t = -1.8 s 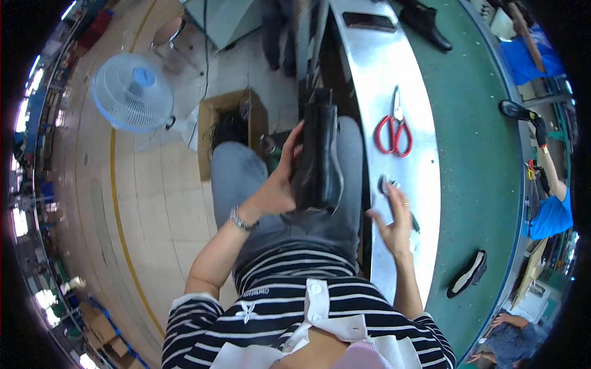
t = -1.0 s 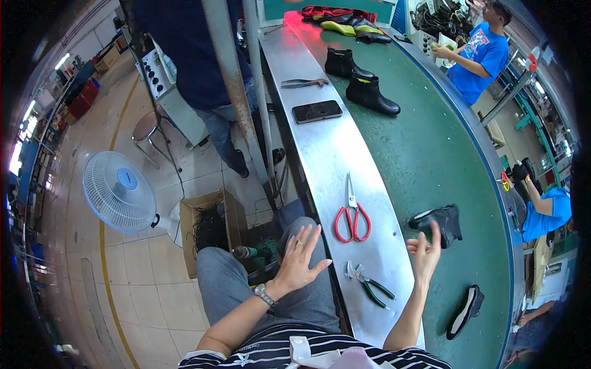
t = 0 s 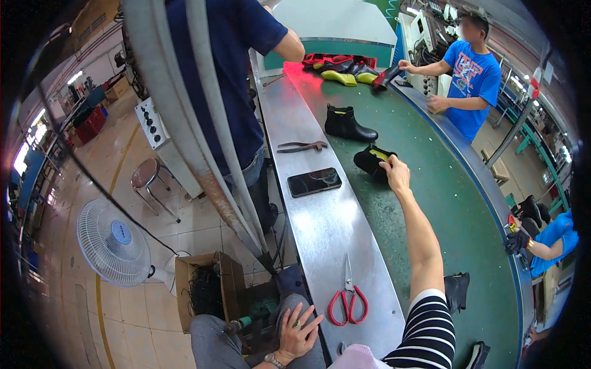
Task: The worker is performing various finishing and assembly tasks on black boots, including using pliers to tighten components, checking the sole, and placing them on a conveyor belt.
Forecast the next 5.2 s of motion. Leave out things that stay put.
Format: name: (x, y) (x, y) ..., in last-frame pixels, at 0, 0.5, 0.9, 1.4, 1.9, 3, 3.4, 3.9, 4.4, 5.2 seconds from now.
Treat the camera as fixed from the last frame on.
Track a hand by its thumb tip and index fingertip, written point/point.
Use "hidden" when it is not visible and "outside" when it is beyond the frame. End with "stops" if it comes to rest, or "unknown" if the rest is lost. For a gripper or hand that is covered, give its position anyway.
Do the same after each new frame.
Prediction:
black ankle boot: (374, 161) (369, 284) (277, 367) (220, 352) (227, 363) (234, 366) (236, 362) (238, 361) stops
green-handled pliers: (357, 359) (357, 359) (357, 359) (356, 353) (333, 359) (230, 347) (186, 336) (211, 332) (220, 336) hidden
red-handled scissors: (348, 296) (348, 296) (348, 296) (348, 296) (348, 296) (348, 296) (348, 296) (348, 296) (348, 296) (357, 278)
left hand: (317, 329)/(323, 318) (321, 351)/(315, 299) outside/(260, 349) outside/(223, 359) (225, 361)/(224, 341) (218, 329)/(219, 314) (215, 323)/(214, 310) (215, 323)/(216, 308) (220, 317)/(227, 308) (227, 322)/(221, 300)
right hand: (380, 163)/(390, 163) (414, 265)/(410, 270) (286, 330)/(279, 328) (356, 352)/(368, 334) (332, 365)/(338, 346) (246, 357)/(239, 331) (223, 344)/(194, 314) (242, 336)/(215, 314) (247, 343)/(232, 315) (362, 295)/(371, 282)

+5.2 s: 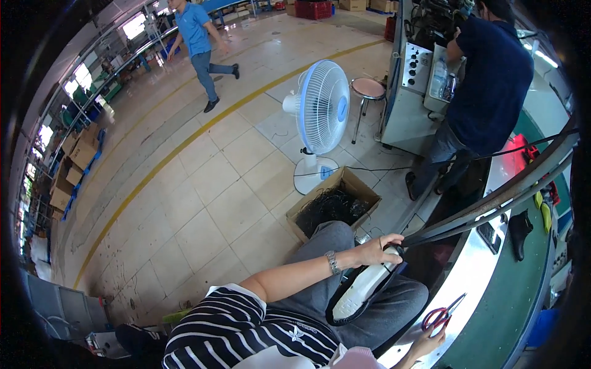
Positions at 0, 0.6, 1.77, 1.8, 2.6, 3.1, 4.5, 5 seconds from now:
black ankle boot: (364, 286) (364, 285) (375, 281) (375, 281) (390, 289) (421, 272) (409, 280) (406, 278)
green-handled pliers: hidden hidden outside outside outside outside (439, 293) (460, 290)
red-handled scissors: (440, 315) (403, 346) (413, 337) (415, 339) (454, 309) stops
left hand: (399, 258)/(403, 240) (377, 269)/(383, 260) (379, 238)/(380, 240) (377, 226)/(378, 232) (407, 318)/(417, 304) (434, 265)/(431, 261) (402, 298)/(425, 280) (402, 295)/(422, 279)
right hand: (434, 328)/(446, 327) (407, 345)/(404, 337) (403, 344)/(399, 348) (407, 345)/(405, 348) (403, 366)/outside outside (432, 302)/(449, 285) (447, 295)/(465, 281)

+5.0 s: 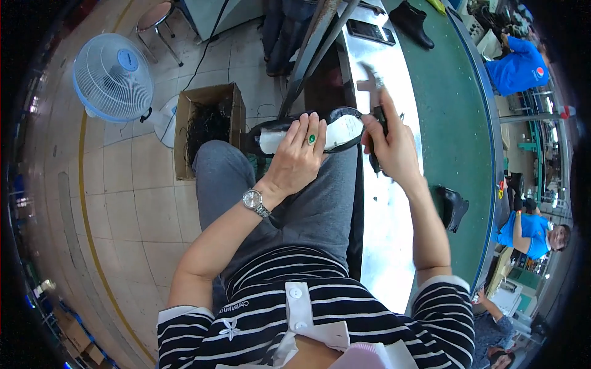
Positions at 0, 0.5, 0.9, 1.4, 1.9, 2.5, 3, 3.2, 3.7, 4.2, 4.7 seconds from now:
black ankle boot: (307, 135) (306, 135) (307, 134) (313, 131) (305, 133) (303, 129) (307, 131) (298, 144) (264, 161) (285, 182) (288, 178)
green-handled pliers: (376, 106) (360, 122) (355, 109) (335, 125) (324, 102) (307, 114) (294, 128) (326, 108) (308, 191) (269, 194) (287, 196)
left hand: (320, 154)/(322, 123) (321, 152)/(322, 121) (323, 149)/(323, 126) (326, 146)/(319, 115) (299, 145)/(300, 120) (289, 149)/(273, 107) (294, 155)/(272, 103) (281, 157)/(288, 123) (243, 153)/(244, 170) (277, 190)/(273, 196) (249, 171)/(266, 151)
right hand: (367, 119)/(377, 90) (358, 134)/(361, 104) (352, 137)/(359, 96) (348, 146)/(344, 105) (332, 133)/(336, 86) (325, 139)/(327, 92) (312, 150)/(309, 109) (340, 123)/(341, 91) (322, 179)/(318, 147) (319, 184)/(282, 161) (312, 205)/(272, 184)

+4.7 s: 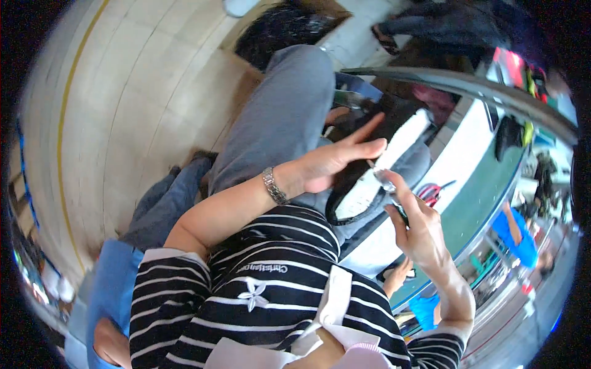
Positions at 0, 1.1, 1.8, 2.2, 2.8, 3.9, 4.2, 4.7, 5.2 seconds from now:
black ankle boot: (380, 164) (375, 164) (378, 175) (385, 171) (389, 172) (383, 168) (381, 167) (387, 164) (395, 174)
green-handled pliers: (392, 194) (433, 137) (408, 176) (382, 199) (385, 204) (333, 247) (336, 236) (360, 214) (355, 237)
left hand: (379, 141)/(384, 124) (390, 151)/(384, 116) (379, 181)/(374, 118) (352, 142)/(373, 130) (365, 166)/(362, 123) (350, 212)/(357, 171) (346, 224)/(360, 188) (342, 219)/(350, 201) (337, 201)/(347, 186)
right hand: (392, 210)/(391, 173) (426, 159)/(443, 115) (396, 187)/(412, 142) (414, 220)/(380, 189) (410, 214)/(383, 184) (346, 240)/(310, 238) (355, 238)/(321, 223) (369, 220)/(356, 191) (369, 229)/(355, 208)

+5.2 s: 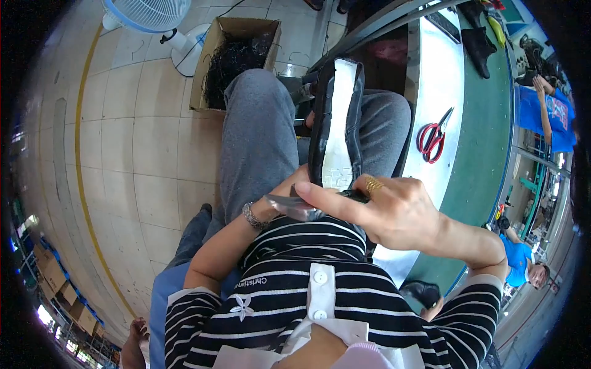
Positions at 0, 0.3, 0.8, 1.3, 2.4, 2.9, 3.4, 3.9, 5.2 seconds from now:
black ankle boot: (336, 127) (330, 133) (333, 133) (332, 143) (374, 95) (465, 189) (451, 218) stops
green-handled pliers: (314, 205) (332, 95) (421, 86) (418, 188) hidden (417, 192) stops
left hand: (325, 185)/(334, 168) (336, 194)/(335, 160) (358, 146)/(335, 96) (327, 199)/(321, 117) (383, 170)/(345, 105) (363, 175)/(368, 143) (524, 235)/(529, 260) unknown
right hand: (356, 196)/(309, 178) (378, 126)/(340, 92) (410, 112)/(435, 73) (425, 189)/(425, 180) (400, 129)/(389, 123) (464, 207)/(461, 205) (323, 138)/(321, 129) (298, 147)/(294, 141) (283, 129)/(279, 125)

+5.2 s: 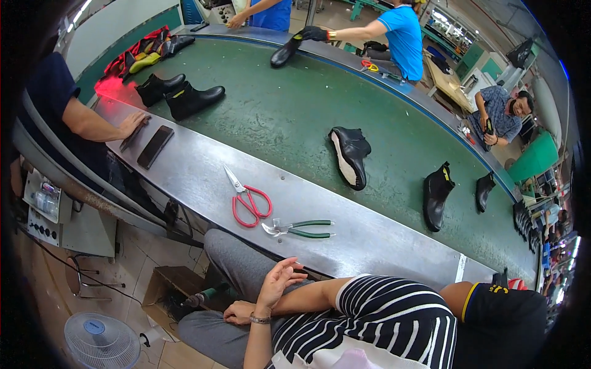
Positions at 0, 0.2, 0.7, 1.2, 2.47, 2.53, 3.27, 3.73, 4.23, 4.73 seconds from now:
left hand: (290, 268)/(296, 259) (290, 268)/(296, 258) (292, 266)/(299, 256) (292, 264)/(299, 254) (296, 265)/(292, 264) (298, 266)/(295, 265) (283, 264)/(281, 263) (284, 270)/(281, 271) (257, 261)/(257, 255) (243, 299)/(237, 297)
right hand: (228, 320)/(226, 319) (230, 320)/(226, 318) (230, 317)/(229, 316) (233, 317)/(230, 316) (230, 314)/(228, 315) (231, 315)/(229, 315) (236, 313)/(230, 314) (229, 322)/(225, 320) (304, 233)/(303, 227) (324, 225)/(325, 219)

